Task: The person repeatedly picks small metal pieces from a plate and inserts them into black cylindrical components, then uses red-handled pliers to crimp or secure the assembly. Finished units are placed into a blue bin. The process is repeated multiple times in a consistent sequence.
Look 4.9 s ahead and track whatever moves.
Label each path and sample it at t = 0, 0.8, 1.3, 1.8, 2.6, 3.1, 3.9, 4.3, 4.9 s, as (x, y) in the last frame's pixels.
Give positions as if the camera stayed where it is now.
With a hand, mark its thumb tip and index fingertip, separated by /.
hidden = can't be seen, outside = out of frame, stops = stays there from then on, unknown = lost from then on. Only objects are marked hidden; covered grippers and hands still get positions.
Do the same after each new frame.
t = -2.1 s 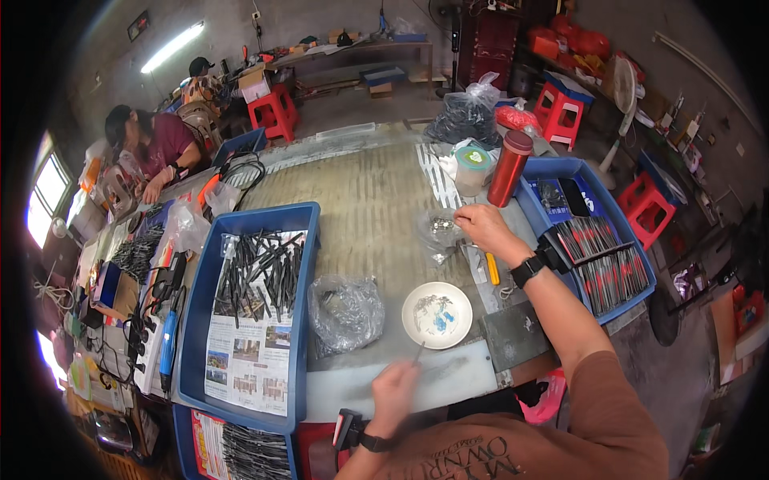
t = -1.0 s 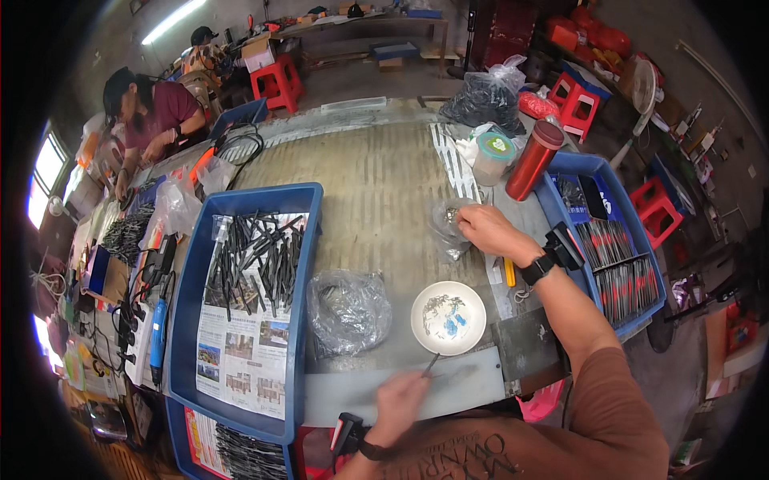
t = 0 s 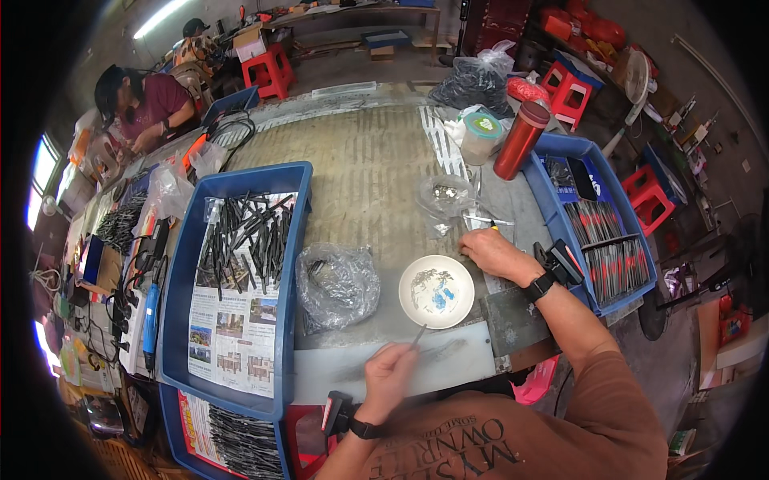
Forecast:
small metal pin: hidden hidden (446, 321) (434, 331) (434, 331) (433, 336) hidden hidden hidden
right hand: (471, 250)/(468, 250) (469, 244)/(467, 244) (451, 325)/(451, 320) (438, 343)/(437, 337) (437, 342)/(433, 337) stops

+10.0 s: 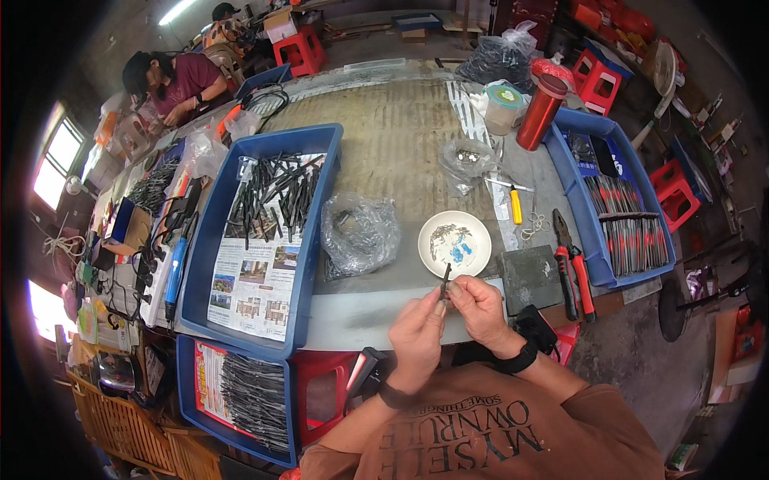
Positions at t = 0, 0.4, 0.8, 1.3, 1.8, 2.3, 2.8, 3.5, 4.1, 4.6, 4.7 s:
black cylindrical component: (445, 284) (444, 284) (445, 284) (450, 287) (449, 288) (452, 288) (457, 295) (461, 302) stops
left hand: (442, 307)/(439, 287) (442, 306)/(440, 286) (444, 306)/(442, 287) (444, 310)/(445, 290) (445, 310)/(445, 292) (446, 307)/(445, 290) (446, 311)/(451, 295) (443, 319)/(456, 303) (448, 313)/(447, 299) (452, 316)/(452, 308) (454, 317)/(454, 310)
right hand: (449, 289)/(445, 292) (447, 289)/(447, 290) (450, 288)/(446, 293) (461, 276)/(462, 271) (459, 278)/(458, 277) (451, 293)/(454, 295) (466, 284)/(465, 279) (467, 288)/(469, 295) (472, 288)/(468, 290) stops

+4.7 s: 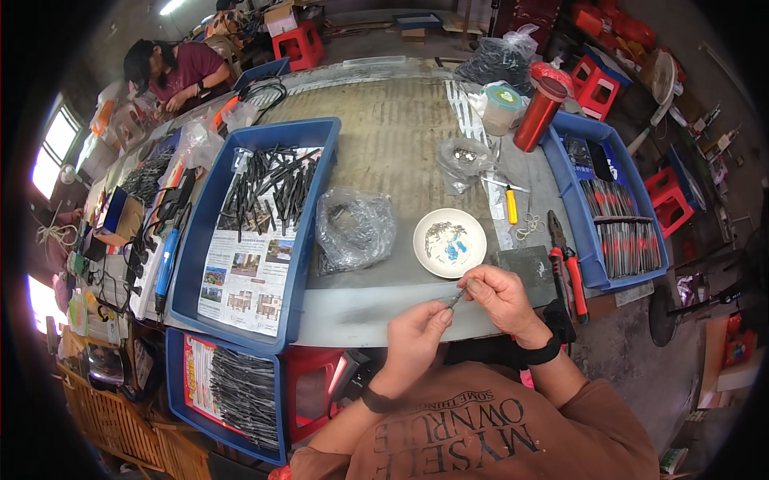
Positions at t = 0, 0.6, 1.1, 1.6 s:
right hand: (468, 284)/(461, 285) (460, 290)/(463, 289) (467, 279)/(467, 282) (479, 278)/(478, 280)

